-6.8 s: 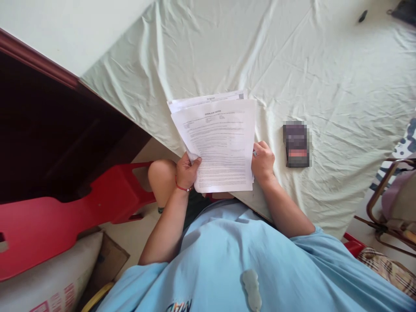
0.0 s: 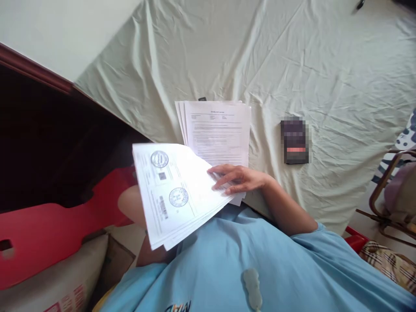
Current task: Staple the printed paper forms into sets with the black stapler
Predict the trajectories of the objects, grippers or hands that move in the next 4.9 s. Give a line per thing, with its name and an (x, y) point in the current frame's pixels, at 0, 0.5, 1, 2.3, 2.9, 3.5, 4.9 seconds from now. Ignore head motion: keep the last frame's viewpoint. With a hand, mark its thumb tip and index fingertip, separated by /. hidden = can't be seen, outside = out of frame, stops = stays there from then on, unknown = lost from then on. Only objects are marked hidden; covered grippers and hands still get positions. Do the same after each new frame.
stack of printed paper forms: (205, 165) (205, 164) (215, 152) (229, 179) (227, 177) (231, 174) (235, 173)
right hand: (227, 195)/(214, 189) (228, 197)/(213, 188) (232, 174)/(227, 149) (221, 130)/(215, 118) (199, 138)/(206, 143) (198, 136)/(198, 138) (216, 129)/(219, 135)

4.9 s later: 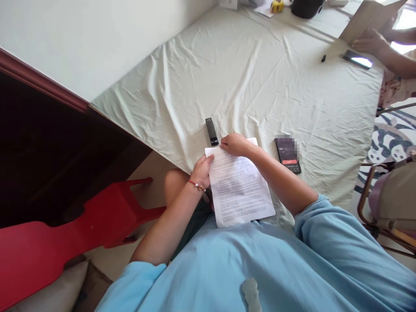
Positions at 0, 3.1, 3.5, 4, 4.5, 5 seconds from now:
stack of printed paper forms: (239, 183) (236, 176) (229, 169) (231, 162) stops
left hand: (217, 155)/(217, 154) (204, 160)/(205, 166) (198, 151)/(200, 155) (187, 201)/(196, 201) (187, 206)/(200, 199) (186, 206)/(199, 202)
right hand: (221, 144)/(224, 150) (253, 153)/(254, 146) (250, 159)/(252, 167) (250, 156)/(257, 165) stops

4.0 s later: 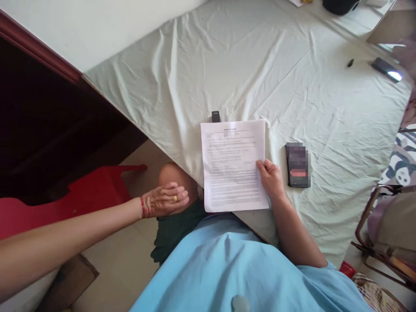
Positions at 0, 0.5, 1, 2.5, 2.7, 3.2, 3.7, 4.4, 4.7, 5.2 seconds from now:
left hand: (181, 202)/(190, 203) (180, 207)/(195, 201) (179, 206)/(193, 203) (177, 207)/(193, 202) (177, 207)/(194, 202) (180, 205)/(193, 200) (196, 195)/(201, 189) (221, 193)/(221, 190) stops
right hand: (257, 162)/(263, 173) (258, 162)/(264, 174) (259, 162)/(265, 174) (258, 164)/(262, 175) (259, 164)/(260, 174) (257, 163)/(263, 175) (262, 164)/(258, 171) (262, 165)/(256, 170) (260, 165)/(257, 173) (257, 165)/(259, 166)

